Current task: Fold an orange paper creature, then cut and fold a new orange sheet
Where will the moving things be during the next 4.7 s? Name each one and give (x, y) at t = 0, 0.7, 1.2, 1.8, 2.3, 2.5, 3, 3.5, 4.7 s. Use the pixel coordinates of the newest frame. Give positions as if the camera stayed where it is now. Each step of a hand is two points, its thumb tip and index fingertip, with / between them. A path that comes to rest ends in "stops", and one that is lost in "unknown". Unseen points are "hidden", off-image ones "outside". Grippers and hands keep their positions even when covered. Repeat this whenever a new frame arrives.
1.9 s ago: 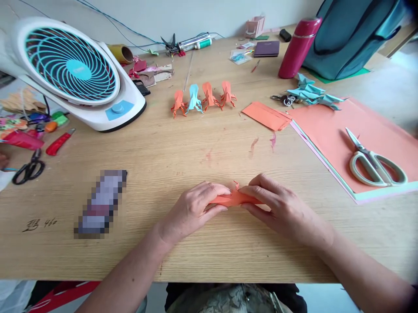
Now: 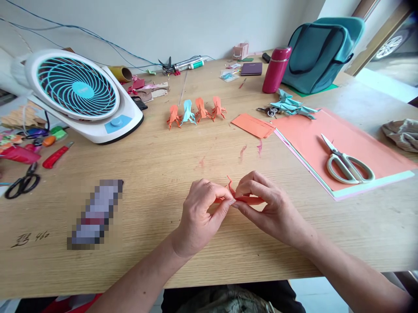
orange folded paper creature body piece: (247, 199) (250, 200) (250, 200) (249, 200) (244, 199) (243, 202) (252, 209) (253, 216) (243, 210)
orange folded paper creature end piece: (220, 201) (228, 202) (230, 201) (222, 201) (216, 200) (215, 201) (232, 209) (232, 217) (232, 217)
left hand: (230, 199)/(232, 202) (229, 199)/(237, 198) (229, 201)/(235, 198) (229, 201)/(230, 205) (228, 194)/(228, 197) (228, 195)/(229, 198) (229, 205)/(241, 202) (231, 211)/(240, 211) (231, 211)/(237, 207)
right hand: (238, 203)/(237, 204) (239, 198)/(238, 199) (239, 200)/(237, 201) (238, 200)/(238, 204) (241, 190)/(241, 196) (235, 197)/(235, 198) (237, 194)/(238, 201) (239, 204)/(235, 204) (237, 210)/(232, 205)

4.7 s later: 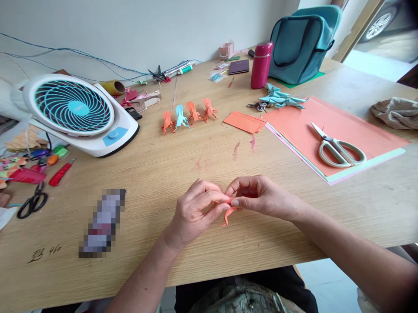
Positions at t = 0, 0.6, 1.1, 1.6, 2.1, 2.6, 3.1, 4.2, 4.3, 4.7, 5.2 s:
orange folded paper creature body piece: (236, 203) (234, 205) (238, 192) (241, 182) (237, 191) (231, 194) (233, 193) (235, 195) (235, 195) (238, 194) (238, 192)
orange folded paper creature end piece: (227, 211) (225, 213) (206, 198) (205, 199) (202, 192) (208, 195) (212, 197) (215, 197) stops
left hand: (226, 206)/(231, 202) (225, 206)/(228, 206) (217, 197)/(214, 180) (212, 206)/(211, 193) (206, 198)/(209, 188) (214, 200)/(217, 189) (213, 200)/(217, 190) (216, 200)/(218, 197) (217, 201)/(219, 197) (217, 200)/(221, 194) (218, 202)/(221, 194)
right hand: (230, 204)/(226, 201) (231, 205)/(227, 204) (233, 199)/(231, 192) (240, 188)/(234, 180) (237, 196)/(228, 189) (235, 198)/(221, 193) (237, 195)/(226, 194) (235, 197)/(228, 196) (234, 197)/(227, 195) (238, 199)/(229, 193) (233, 196)/(229, 189)

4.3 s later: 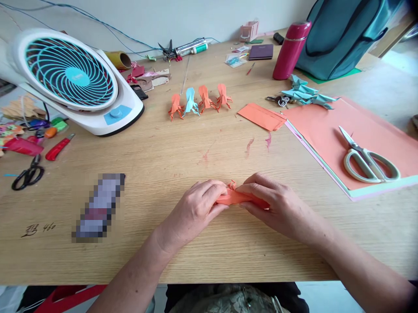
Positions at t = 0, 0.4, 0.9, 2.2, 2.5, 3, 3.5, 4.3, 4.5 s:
left hand: (225, 202)/(229, 199) (225, 201)/(231, 196) (227, 204)/(232, 196) (229, 206)/(234, 196) (233, 209)/(235, 198) (231, 205)/(238, 194) (233, 203)/(234, 192) (235, 208)/(238, 196) (235, 206)/(239, 197)
right hand: (246, 201)/(237, 197) (249, 203)/(240, 195) (246, 199)/(241, 190) (247, 204)/(237, 191) (244, 206)/(235, 193) (245, 203)/(237, 193) (244, 206)/(236, 185) (243, 204)/(236, 195) (243, 205)/(236, 197)

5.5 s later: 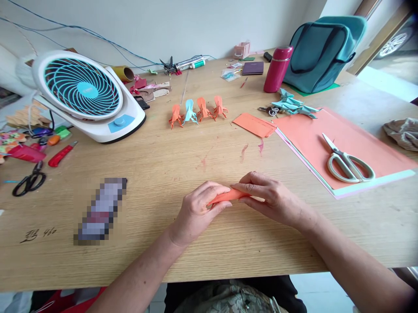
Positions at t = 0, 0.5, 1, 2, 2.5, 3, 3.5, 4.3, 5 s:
orange folded paper creature body piece: (238, 194) (243, 197) (245, 199) (230, 181) (243, 204) (255, 233) (254, 229) (246, 184) (243, 198)
orange folded paper creature end piece: (219, 198) (220, 199) (221, 206) (214, 195) (219, 207) (227, 245) (232, 237) (227, 190) (220, 217)
left hand: (229, 203)/(231, 193) (230, 205)/(229, 196) (232, 213)/(231, 200) (216, 184)/(208, 180) (222, 203)/(215, 192) (233, 221)/(225, 205) (235, 234)/(236, 227) (221, 190)/(225, 189) (226, 224)/(224, 213)
right hand: (244, 199)/(229, 189) (242, 202)/(229, 193) (241, 207)/(237, 201) (245, 188)/(241, 169) (249, 190)/(245, 181) (249, 190)/(245, 179) (250, 188)/(246, 178) (240, 191)/(235, 181) (242, 209)/(232, 194)

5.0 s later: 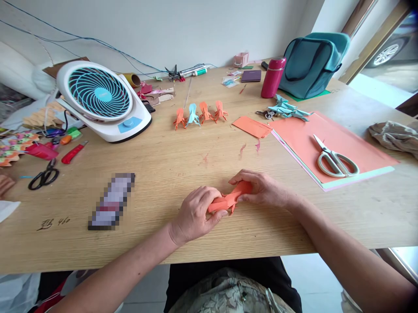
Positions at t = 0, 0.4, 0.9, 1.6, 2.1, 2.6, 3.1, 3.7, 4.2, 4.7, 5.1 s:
orange folded paper creature body piece: (240, 189) (235, 185) (239, 186) (242, 192) (239, 196) (240, 195) (240, 192) (238, 191) (233, 193) (232, 196) (233, 197)
orange folded paper creature end piece: (220, 204) (214, 191) (217, 190) (222, 195) (224, 196) (223, 195) (223, 192) (224, 191) (221, 192) stops
left hand: (225, 211)/(223, 201) (219, 195)/(216, 194) (218, 194)/(217, 190) (226, 200)/(225, 192) (224, 201)/(224, 188) (227, 201)/(227, 188) (226, 199)/(225, 188) (223, 196)/(223, 185) (226, 198)/(224, 192) (222, 200)/(228, 195) (219, 202)/(229, 200)
right hand: (239, 199)/(231, 186) (242, 182)/(237, 164) (243, 192)/(236, 186) (237, 197)/(231, 192) (236, 199)/(224, 190) (236, 199)/(225, 188) (237, 196)/(227, 187) (236, 196)/(226, 187) (235, 193)/(227, 191) (233, 192)/(233, 195) (234, 193)/(235, 198)

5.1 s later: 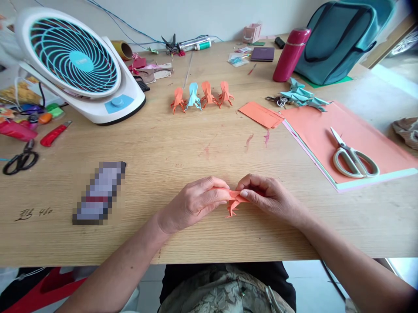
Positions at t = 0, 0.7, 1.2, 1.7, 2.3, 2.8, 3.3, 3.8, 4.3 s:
orange folded paper creature body piece: (239, 197) (239, 197) (247, 197) (247, 195) (246, 195) (244, 187) (239, 189) (240, 188) (234, 190)
orange folded paper creature end piece: (226, 194) (221, 195) (225, 198) (223, 194) (222, 194) (218, 191) stops
left hand: (223, 202)/(234, 200) (221, 204)/(233, 204) (225, 204)/(234, 196) (223, 201)/(235, 184) (221, 199)/(231, 179) (222, 195)/(228, 184) (221, 196)/(226, 187) (221, 196)/(223, 190) (221, 197)/(222, 191)
right hand: (241, 192)/(240, 197) (240, 194)/(239, 197) (241, 201)/(235, 194) (241, 199)/(237, 192) (238, 199)/(234, 193) (243, 195)/(234, 182) (238, 200)/(228, 178) (241, 194)/(228, 182) (244, 197)/(227, 183)

